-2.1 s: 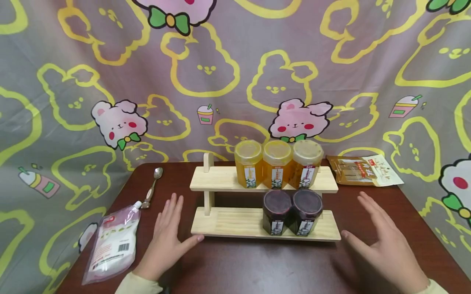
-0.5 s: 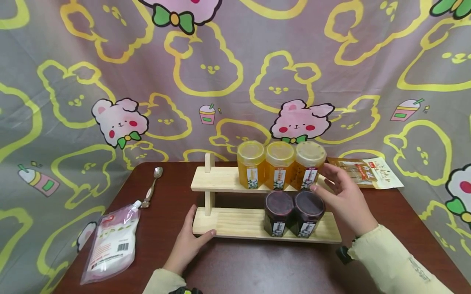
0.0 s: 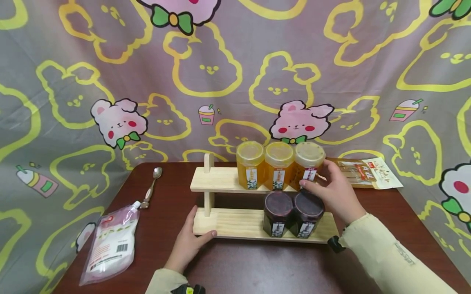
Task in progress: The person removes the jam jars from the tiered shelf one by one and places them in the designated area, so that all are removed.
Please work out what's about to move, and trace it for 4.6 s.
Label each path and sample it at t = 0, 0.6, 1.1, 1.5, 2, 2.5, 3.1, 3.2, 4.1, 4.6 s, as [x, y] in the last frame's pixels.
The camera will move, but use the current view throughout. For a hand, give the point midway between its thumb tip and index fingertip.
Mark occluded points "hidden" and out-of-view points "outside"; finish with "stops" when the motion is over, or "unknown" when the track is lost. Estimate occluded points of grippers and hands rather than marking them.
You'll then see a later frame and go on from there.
amber jam jar with pale lid: [308, 166] [308, 166] [313, 167] [317, 169] [319, 170] [321, 171] [329, 173] [330, 174] [346, 180] [351, 184]
right hand: [307, 170] [302, 170] [307, 171] [312, 172] [314, 173] [315, 173] [323, 177] [325, 178] [340, 186] [345, 189]

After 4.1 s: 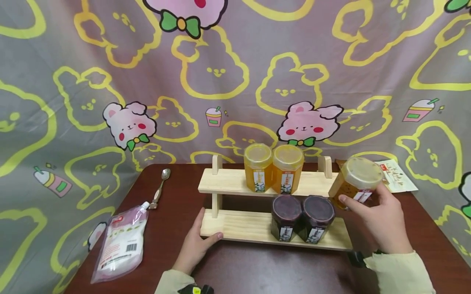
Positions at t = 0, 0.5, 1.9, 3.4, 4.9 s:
amber jam jar with pale lid: [356, 183] [361, 187] [381, 187] [391, 194] [389, 204]
right hand: [349, 188] [355, 192] [375, 188] [385, 195] [389, 203]

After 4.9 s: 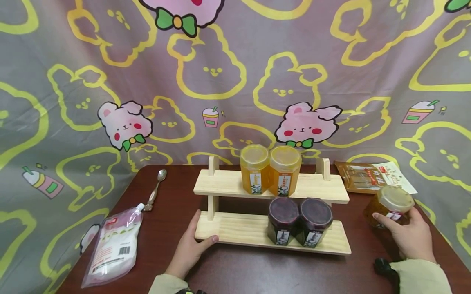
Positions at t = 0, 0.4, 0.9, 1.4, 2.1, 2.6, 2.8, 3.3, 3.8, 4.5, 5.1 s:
amber jam jar with pale lid: [389, 207] [391, 203] [392, 197] [392, 195] [390, 202] stops
right hand: [389, 206] [387, 204] [386, 198] [387, 195] [395, 204] [394, 210] [390, 209] [379, 202] [359, 192] [330, 177] [306, 167]

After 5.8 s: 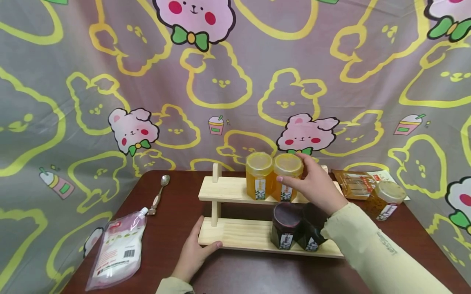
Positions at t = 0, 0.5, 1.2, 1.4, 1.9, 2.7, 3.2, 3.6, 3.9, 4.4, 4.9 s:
orange jam jar: [287, 177] [287, 177] [298, 180] [303, 179] [315, 176] [336, 177] [351, 177] [358, 178] [366, 181] [373, 188] [374, 192]
right hand: [286, 165] [283, 164] [293, 166] [298, 165] [312, 162] [334, 160] [349, 162] [358, 162] [365, 166] [370, 173] [374, 175]

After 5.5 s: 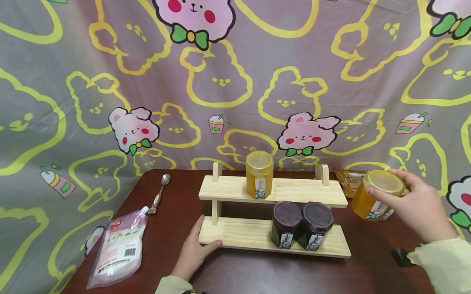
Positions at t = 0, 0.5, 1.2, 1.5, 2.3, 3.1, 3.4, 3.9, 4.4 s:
orange jam jar: [378, 195] [380, 200] [382, 207] [385, 212] [387, 224] [391, 222] [394, 220] [398, 220] [398, 223]
right hand: [380, 180] [383, 185] [386, 194] [390, 197] [393, 209] [397, 209] [402, 208] [410, 207] [404, 196]

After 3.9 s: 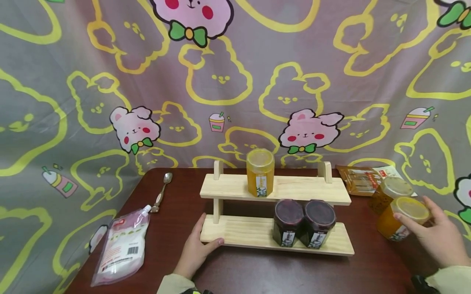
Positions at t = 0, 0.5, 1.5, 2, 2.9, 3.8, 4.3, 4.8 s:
right hand: [415, 205] [410, 193] [364, 181] [340, 179] [300, 172] [260, 163] [257, 162] [264, 161]

